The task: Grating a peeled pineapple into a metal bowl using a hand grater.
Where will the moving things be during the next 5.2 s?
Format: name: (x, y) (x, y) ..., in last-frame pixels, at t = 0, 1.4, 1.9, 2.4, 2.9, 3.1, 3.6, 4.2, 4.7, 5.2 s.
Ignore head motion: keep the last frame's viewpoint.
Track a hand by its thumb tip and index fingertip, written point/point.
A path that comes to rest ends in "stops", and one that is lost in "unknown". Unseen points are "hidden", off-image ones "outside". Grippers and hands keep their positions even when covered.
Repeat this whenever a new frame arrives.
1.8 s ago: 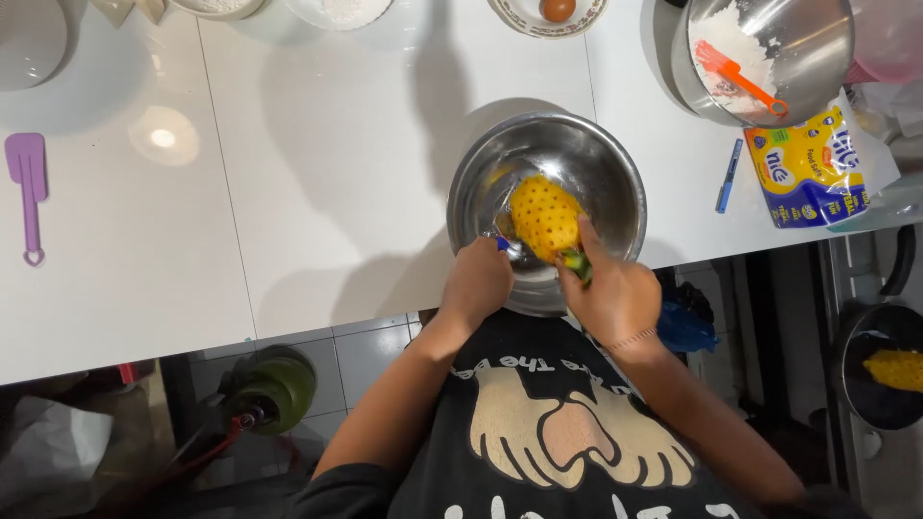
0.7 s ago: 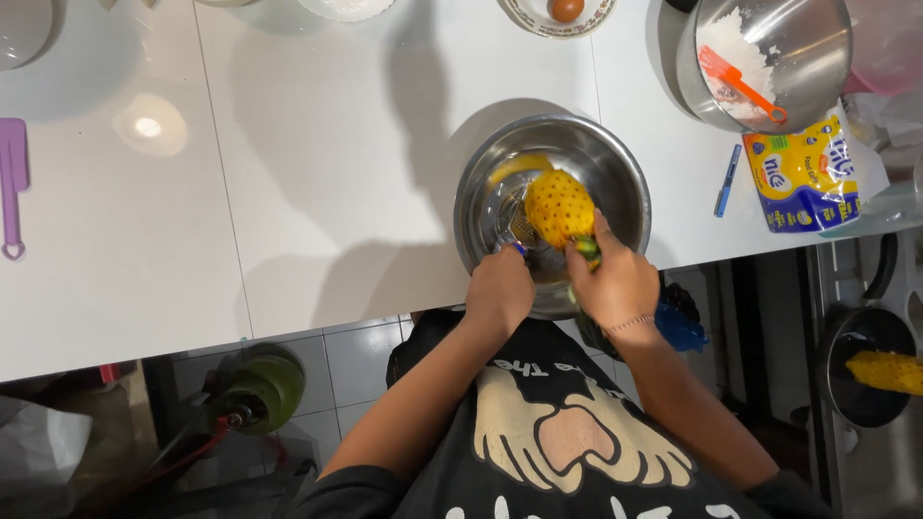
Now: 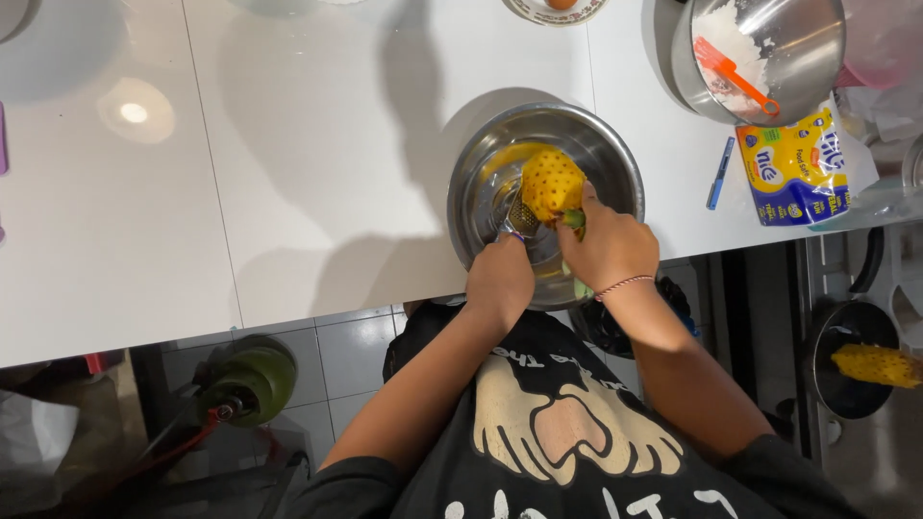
peeled pineapple with leafy crown: (554, 187) (561, 191) (559, 226) (564, 200) (566, 184) (555, 211) (555, 226) (555, 227) (562, 214) (563, 195)
metal hand grater with blue handle: (522, 215) (525, 214) (533, 199) (526, 215) (530, 215) (523, 207) (528, 199) (527, 201) (525, 215) (530, 217)
right hand: (563, 226)/(587, 192) (565, 232)/(584, 192) (575, 270)/(589, 225) (566, 242)/(585, 199) (567, 226)/(593, 187) (561, 255)/(582, 212) (557, 270)/(582, 225) (564, 271)/(586, 226) (555, 269)/(577, 218) (566, 238)/(585, 193)

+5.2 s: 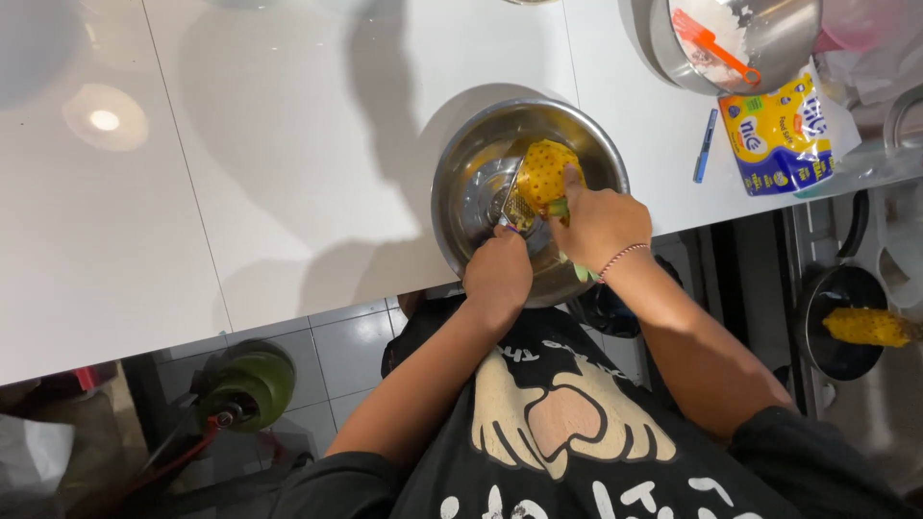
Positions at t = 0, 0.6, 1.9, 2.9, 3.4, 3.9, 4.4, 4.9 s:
peeled pineapple with leafy crown: (549, 177) (554, 191) (684, 170) (547, 181) (546, 181) (555, 216) (545, 180) (548, 213)
metal hand grater with blue handle: (518, 203) (519, 201) (523, 170) (514, 207) (513, 201) (520, 190) (513, 205) (515, 186)
left hand: (508, 250)/(494, 232) (508, 252)/(497, 235) (488, 215)/(484, 242) (504, 252)/(489, 225) stops
right hand: (554, 221)/(571, 174) (552, 235)/(570, 186) (743, 215)/(752, 265) (553, 212)/(573, 187) (547, 230)/(571, 178) (572, 241)/(584, 206) (546, 204)/(566, 177) (557, 238)/(577, 212)

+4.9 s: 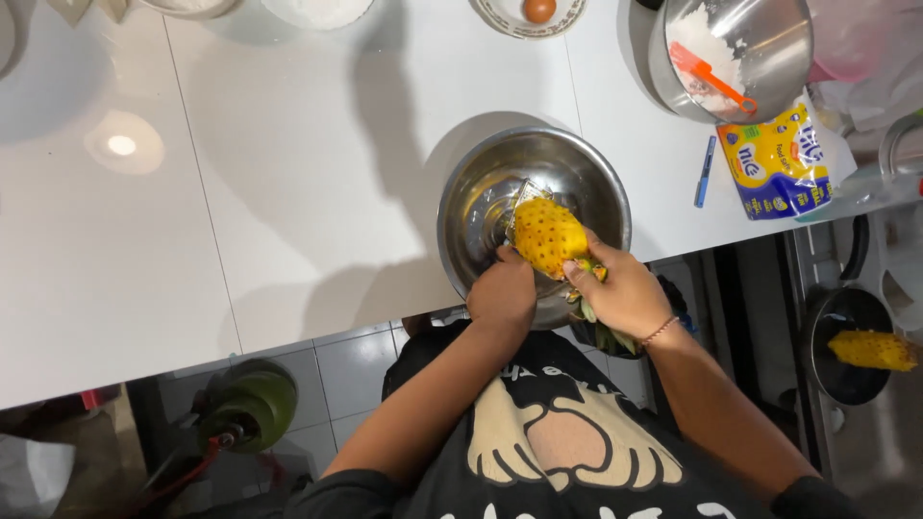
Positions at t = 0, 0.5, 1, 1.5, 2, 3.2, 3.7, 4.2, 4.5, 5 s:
peeled pineapple with leafy crown: (552, 238) (549, 199) (546, 239) (546, 197) (548, 237) (542, 231) (549, 200) (544, 232) (540, 230) (544, 216)
metal hand grater with blue handle: (519, 211) (521, 228) (518, 213) (520, 226) (512, 233) (514, 220) (522, 230) (517, 223) (515, 224) (520, 236)
right hand: (562, 263)/(580, 237) (556, 223)/(575, 197) (556, 274)/(573, 237) (556, 228)/(575, 199) (554, 274)/(575, 233) (554, 271)/(570, 232) (552, 241)/(578, 202) (550, 274)/(569, 240) (547, 277)/(570, 229) (548, 270)/(569, 217)

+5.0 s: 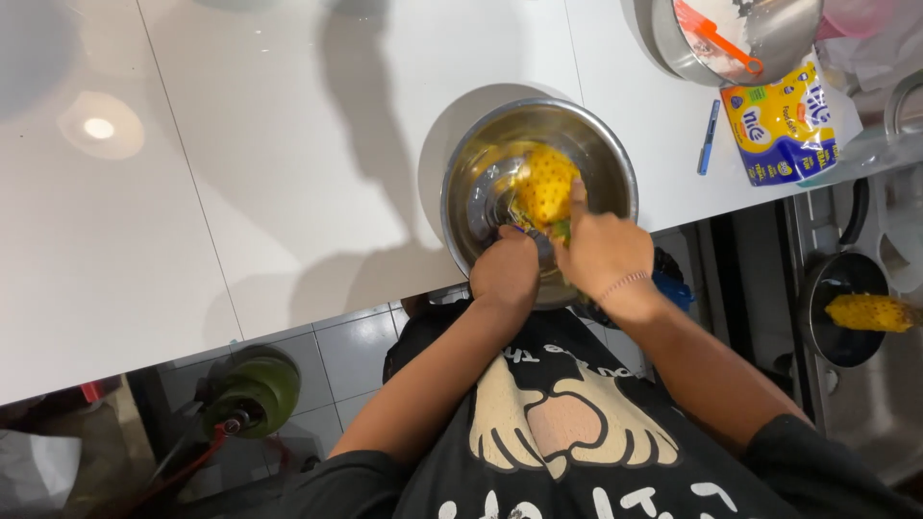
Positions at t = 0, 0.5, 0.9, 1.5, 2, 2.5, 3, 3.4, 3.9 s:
peeled pineapple with leafy crown: (548, 187) (550, 171) (557, 177) (554, 180) (548, 191) (546, 212) (572, 192) (575, 196) (577, 206)
metal hand grater with blue handle: (521, 209) (526, 206) (526, 203) (526, 204) (524, 202) (527, 186) (527, 195) stops
right hand: (554, 243)/(574, 187) (553, 221)/(576, 172) (558, 230)/(582, 178) (555, 232)/(581, 177) (556, 244)/(581, 193) (558, 274)/(574, 212) (589, 207)/(596, 196) (601, 225)/(602, 216) (602, 254)/(600, 190)

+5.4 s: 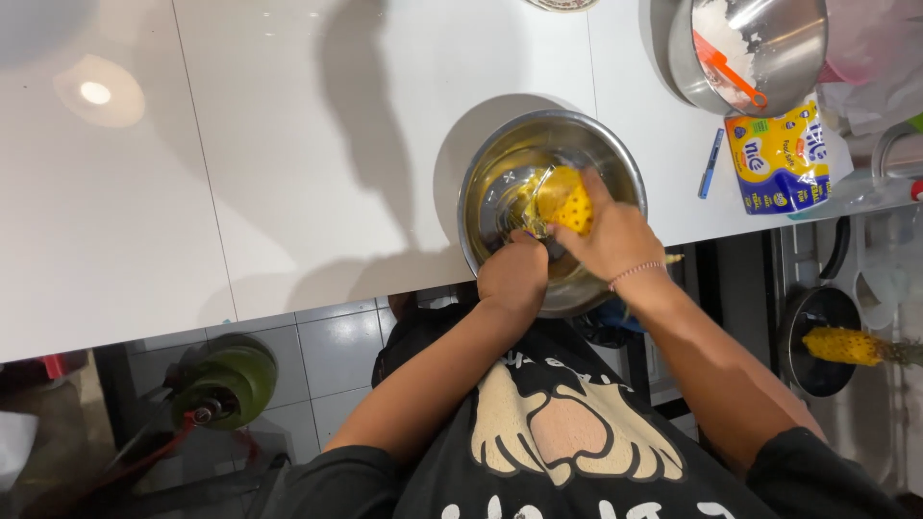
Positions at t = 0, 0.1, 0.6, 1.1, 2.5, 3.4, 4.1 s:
peeled pineapple with leafy crown: (567, 203) (560, 222) (563, 201) (571, 187) (551, 214) (568, 199) (569, 206)
right hand: (551, 227)/(583, 175) (549, 254)/(577, 191) (544, 228)/(576, 174) (555, 210)/(592, 163) (535, 246)/(559, 191) (552, 224)/(580, 172) (540, 211)/(566, 190)

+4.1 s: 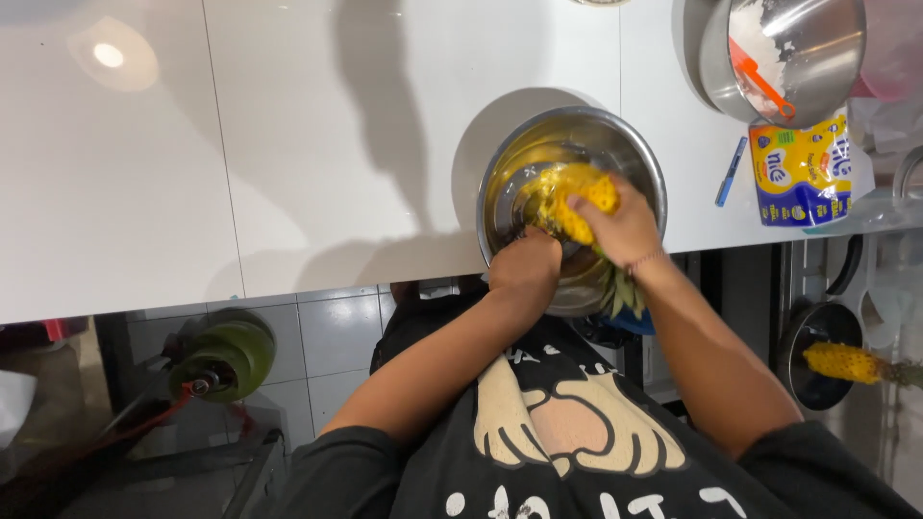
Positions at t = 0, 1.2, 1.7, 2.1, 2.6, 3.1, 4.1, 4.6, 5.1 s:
peeled pineapple with leafy crown: (587, 205) (588, 179) (583, 201) (579, 183) (577, 196) (576, 225) (569, 219) (573, 213) (566, 203)
left hand: (537, 253)/(525, 238) (533, 255)/(523, 238) (536, 258)/(526, 234) (532, 248)/(522, 240) (536, 248)/(528, 238) (543, 236)/(536, 246) (549, 234)/(525, 234) (545, 250)/(527, 241) (543, 242)/(537, 253)
right hand: (558, 207)/(585, 188) (570, 198)/(612, 157) (561, 223)/(600, 180) (559, 208)/(599, 157) (562, 217)/(593, 171) (555, 251)/(583, 209) (548, 246)/(573, 200) (546, 239)/(578, 197) (540, 233)/(569, 190)

